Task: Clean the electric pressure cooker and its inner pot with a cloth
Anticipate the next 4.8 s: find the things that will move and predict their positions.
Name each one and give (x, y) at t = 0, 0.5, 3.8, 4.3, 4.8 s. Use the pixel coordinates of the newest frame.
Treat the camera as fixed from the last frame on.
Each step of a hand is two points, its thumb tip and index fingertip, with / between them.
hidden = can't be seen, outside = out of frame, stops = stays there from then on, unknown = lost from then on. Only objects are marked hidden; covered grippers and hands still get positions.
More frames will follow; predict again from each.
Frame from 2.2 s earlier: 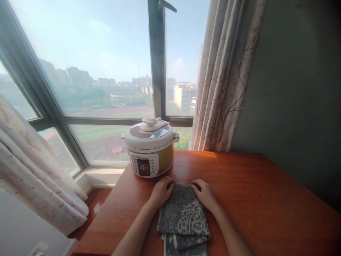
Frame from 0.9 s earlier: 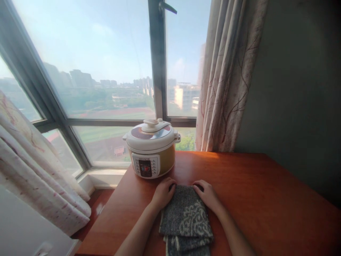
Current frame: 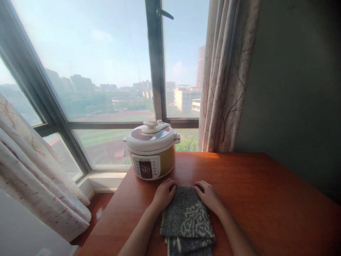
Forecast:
white and gold electric pressure cooker: (151, 151) (151, 151) (187, 154) (188, 160) (187, 161)
left hand: (175, 187)/(178, 188) (174, 187)/(178, 188) (164, 140)/(167, 139) (161, 146)/(167, 143) (162, 151)/(165, 145)
right hand: (195, 186)/(193, 187) (195, 187)/(193, 187) (216, 138)/(213, 141) (219, 143)/(215, 147) (218, 143)/(215, 146)

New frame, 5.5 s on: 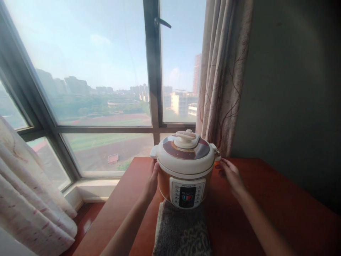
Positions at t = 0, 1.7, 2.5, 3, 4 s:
grey patterned cloth: (182, 231) (199, 226) (243, 226) (232, 150) (203, 142)
left hand: (158, 162)/(160, 154) (159, 176)/(160, 168) (159, 176)/(160, 168) (151, 164)/(151, 159) (166, 141)/(167, 138)
right hand: (220, 160)/(219, 159) (223, 216)/(212, 215) (251, 246)/(242, 225) (224, 155)/(223, 149) (201, 143)/(200, 140)

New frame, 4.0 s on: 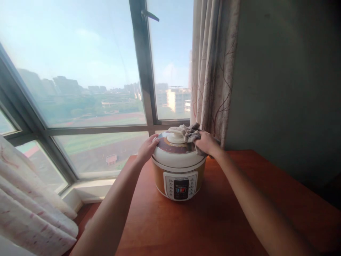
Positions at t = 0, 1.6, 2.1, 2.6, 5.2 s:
grey patterned cloth: (194, 137) (190, 152) (163, 162) (166, 153) (157, 138)
right hand: (193, 137)/(192, 135) (182, 172)/(174, 155) (153, 185)/(145, 165) (164, 169)/(156, 151) (145, 145)/(148, 140)

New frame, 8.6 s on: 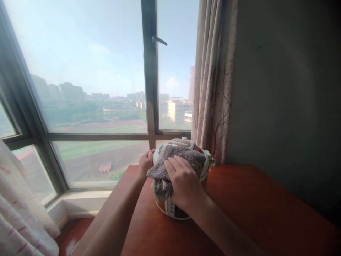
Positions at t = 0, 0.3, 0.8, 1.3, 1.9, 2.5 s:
grey patterned cloth: (175, 168) (194, 171) (231, 153) (226, 147) (194, 155) (193, 153)
right hand: (170, 182)/(164, 162) (199, 185)/(188, 163) (238, 147)/(235, 147) (223, 143)/(223, 140) (192, 166)/(188, 153) (194, 158)/(189, 149)

